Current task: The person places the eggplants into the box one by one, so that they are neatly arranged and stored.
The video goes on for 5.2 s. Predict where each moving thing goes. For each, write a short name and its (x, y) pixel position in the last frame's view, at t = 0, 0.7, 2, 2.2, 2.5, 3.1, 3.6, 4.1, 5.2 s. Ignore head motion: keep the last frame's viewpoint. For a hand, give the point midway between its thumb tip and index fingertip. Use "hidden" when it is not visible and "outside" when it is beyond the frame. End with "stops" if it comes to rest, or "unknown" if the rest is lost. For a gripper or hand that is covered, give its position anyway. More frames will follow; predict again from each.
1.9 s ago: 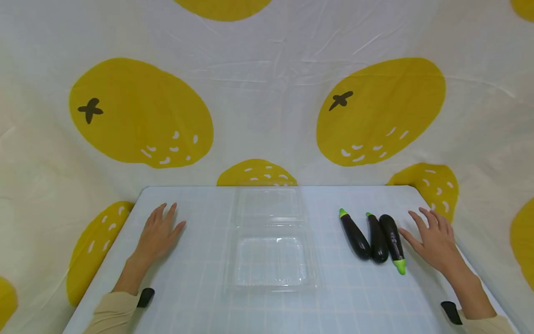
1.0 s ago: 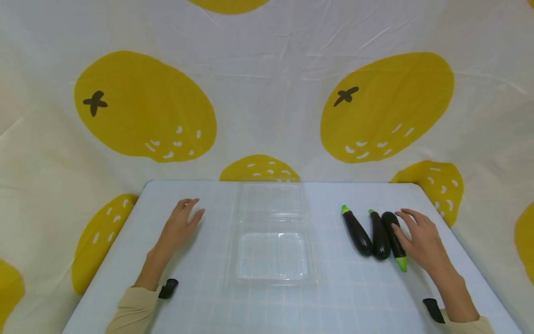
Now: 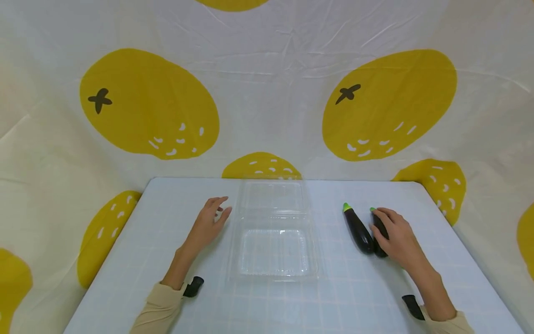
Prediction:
dark purple eggplant with green stem: (359, 230) (359, 230) (352, 228) (349, 227) (346, 226) (337, 222) (323, 223) (304, 228) (281, 252)
left hand: (227, 206) (236, 210) (238, 215) stops
right hand: (373, 222) (360, 228) (353, 231) (351, 231) (348, 231) (338, 228) (323, 229) (305, 236) (283, 259)

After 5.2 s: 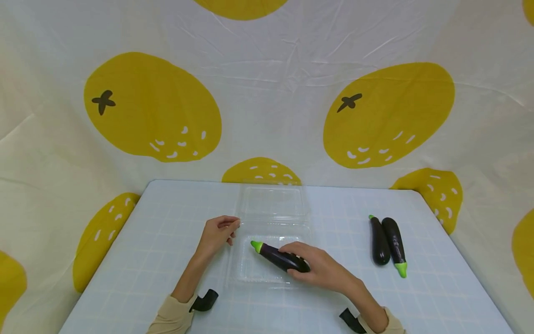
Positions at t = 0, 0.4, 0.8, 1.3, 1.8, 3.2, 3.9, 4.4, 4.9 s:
dark purple eggplant with green stem: (281, 258) (279, 266) (278, 270) (278, 275) stops
right hand: (283, 265) (281, 270) (281, 274) (283, 273) (294, 262) (346, 239) (373, 238) (377, 240) (377, 241)

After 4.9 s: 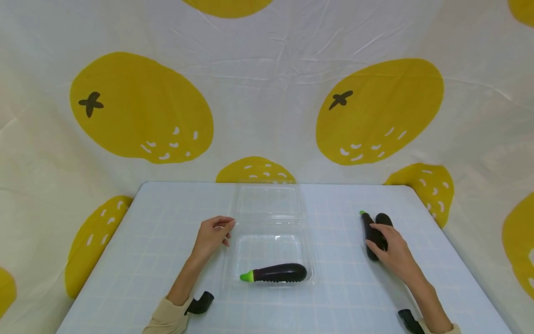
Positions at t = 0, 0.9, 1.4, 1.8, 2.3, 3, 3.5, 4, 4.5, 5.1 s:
dark purple eggplant with green stem: (370, 236) (362, 234) (357, 232) (349, 229) (336, 228) (312, 231) (297, 232) (284, 235) (277, 242) (272, 250)
right hand: (371, 237) (366, 239) (361, 235) (354, 232) (342, 233) (317, 235) (302, 236) (289, 240) (281, 247) (277, 251)

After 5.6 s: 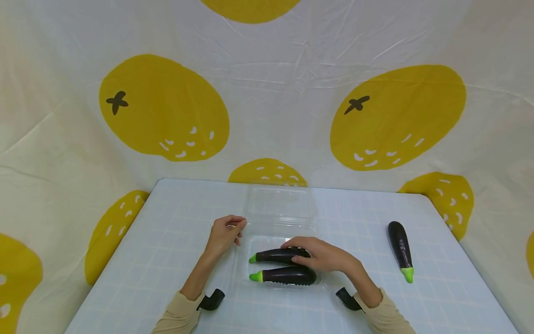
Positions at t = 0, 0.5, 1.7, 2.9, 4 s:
right hand: (286, 257) (290, 255) (330, 237) (378, 241) (405, 249)

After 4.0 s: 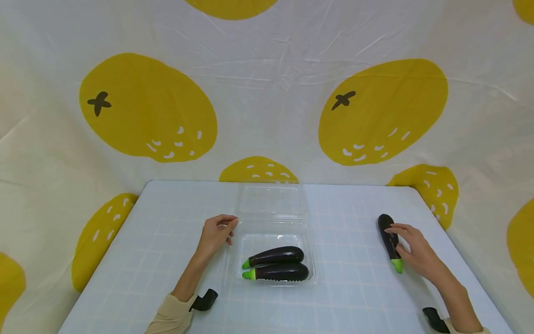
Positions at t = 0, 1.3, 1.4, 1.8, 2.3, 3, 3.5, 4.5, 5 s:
dark purple eggplant with green stem: (390, 241) (383, 241) (382, 241) (380, 238) (377, 235) (372, 231) (363, 231) (330, 225) (310, 223)
right hand: (394, 241) (387, 244) (386, 244) (381, 242) (377, 237) (372, 231) (361, 230) (326, 229) (307, 226)

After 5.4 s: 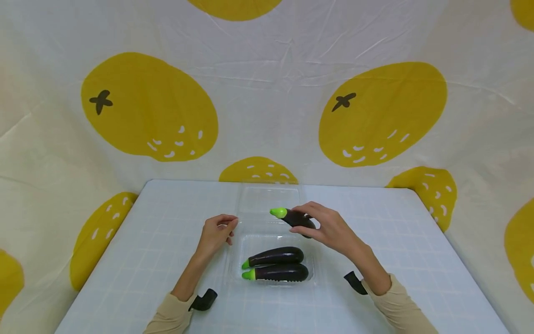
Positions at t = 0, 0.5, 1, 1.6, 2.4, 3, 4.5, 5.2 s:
dark purple eggplant with green stem: (295, 220) (283, 228) (278, 236) (277, 238) stops
left hand: (235, 223) (235, 223) (236, 223) (236, 223) (236, 223) (236, 223) (237, 212) (236, 211)
right hand: (292, 225) (279, 234) (277, 240) (276, 242) (286, 239) (301, 234) (307, 214) (311, 210)

